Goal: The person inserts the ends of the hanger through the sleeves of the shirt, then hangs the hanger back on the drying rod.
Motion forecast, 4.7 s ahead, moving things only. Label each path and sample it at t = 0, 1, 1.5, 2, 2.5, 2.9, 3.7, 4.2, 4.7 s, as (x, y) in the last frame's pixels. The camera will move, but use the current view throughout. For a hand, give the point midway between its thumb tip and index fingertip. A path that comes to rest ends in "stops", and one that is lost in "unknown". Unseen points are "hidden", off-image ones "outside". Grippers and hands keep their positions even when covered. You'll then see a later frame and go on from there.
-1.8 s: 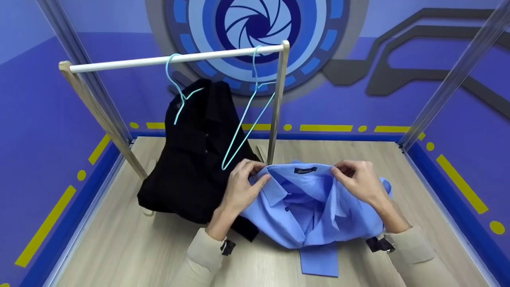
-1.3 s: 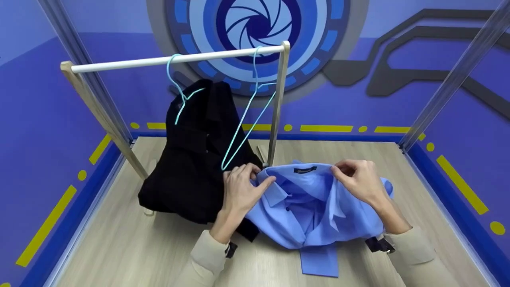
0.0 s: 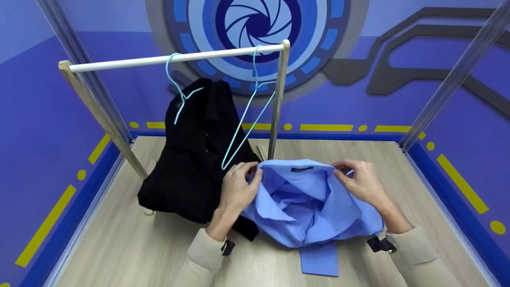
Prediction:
left hand: (263, 170) (263, 178) (243, 148) (235, 139) (237, 141) (238, 142) (232, 140) (230, 142) (228, 147)

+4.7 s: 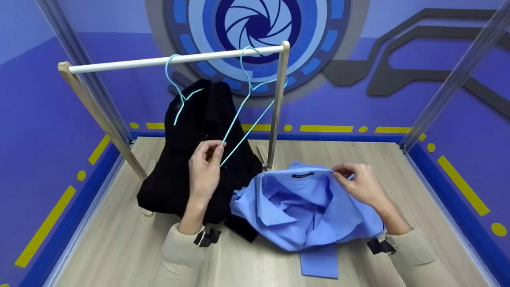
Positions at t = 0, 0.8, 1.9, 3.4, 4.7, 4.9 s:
turquoise wire hanger: (249, 112) (242, 124) (228, 139) (233, 153) (256, 168) (260, 172)
left hand: (228, 148) (217, 159) (193, 171) (182, 181) (195, 189) (198, 191)

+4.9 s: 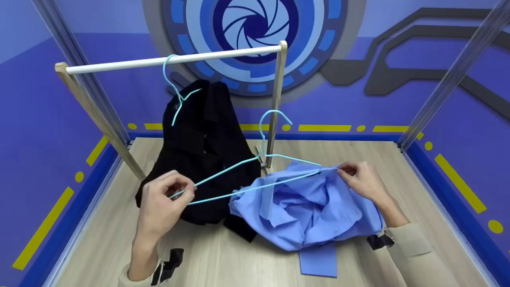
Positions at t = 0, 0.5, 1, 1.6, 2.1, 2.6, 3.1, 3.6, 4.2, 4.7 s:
turquoise wire hanger: (259, 171) (267, 179) (277, 185) (282, 185) (288, 183) (294, 184) (300, 185) (307, 186) (312, 187) (314, 187)
left hand: (197, 191) (209, 193) (222, 197) (229, 197) (236, 197) (244, 198) (250, 200) (256, 199) (263, 199) (266, 198)
right hand: (339, 173) (339, 172) (337, 173) (335, 173) (331, 174) (328, 173) (326, 174) stops

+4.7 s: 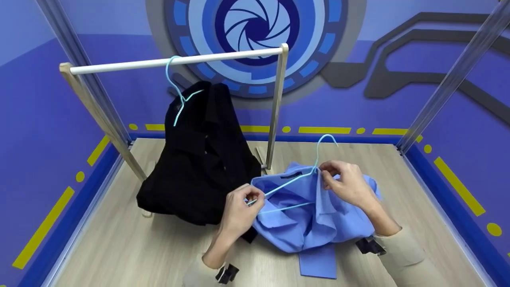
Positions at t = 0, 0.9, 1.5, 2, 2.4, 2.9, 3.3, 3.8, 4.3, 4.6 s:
turquoise wire hanger: (314, 188) (317, 188) (319, 189) (319, 188) (321, 185) (323, 183) (324, 180) stops
left hand: (266, 199) (267, 197) (266, 194) (265, 192) (258, 183) (241, 184) (253, 193) (268, 203) (272, 209) (269, 209)
right hand: (322, 174) (322, 175) (324, 176) (324, 177) (328, 175) (332, 172) (334, 169) stops

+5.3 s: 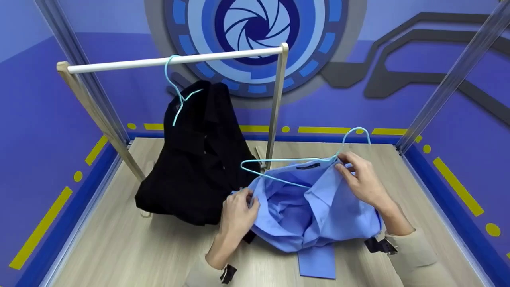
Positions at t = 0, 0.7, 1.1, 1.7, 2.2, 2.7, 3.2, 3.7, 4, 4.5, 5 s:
left hand: (258, 199) (251, 190) (248, 187) (246, 184) (244, 180) (244, 176) (245, 175) (247, 177) (248, 177) (252, 181) (258, 188)

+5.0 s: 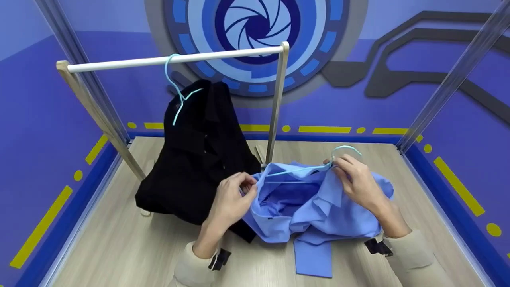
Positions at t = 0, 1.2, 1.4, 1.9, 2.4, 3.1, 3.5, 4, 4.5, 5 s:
turquoise wire hanger: (328, 176) (327, 177) (326, 178) (321, 181) (313, 185) (303, 182) (299, 179) stops
left hand: (258, 188) (264, 182) (266, 184) (270, 185) (275, 184) (270, 181) (267, 179) (264, 179) (259, 187) (257, 192)
right hand: (332, 168) (329, 169) (328, 170) (323, 171) (318, 174) (322, 170) (328, 168) (332, 170) stops

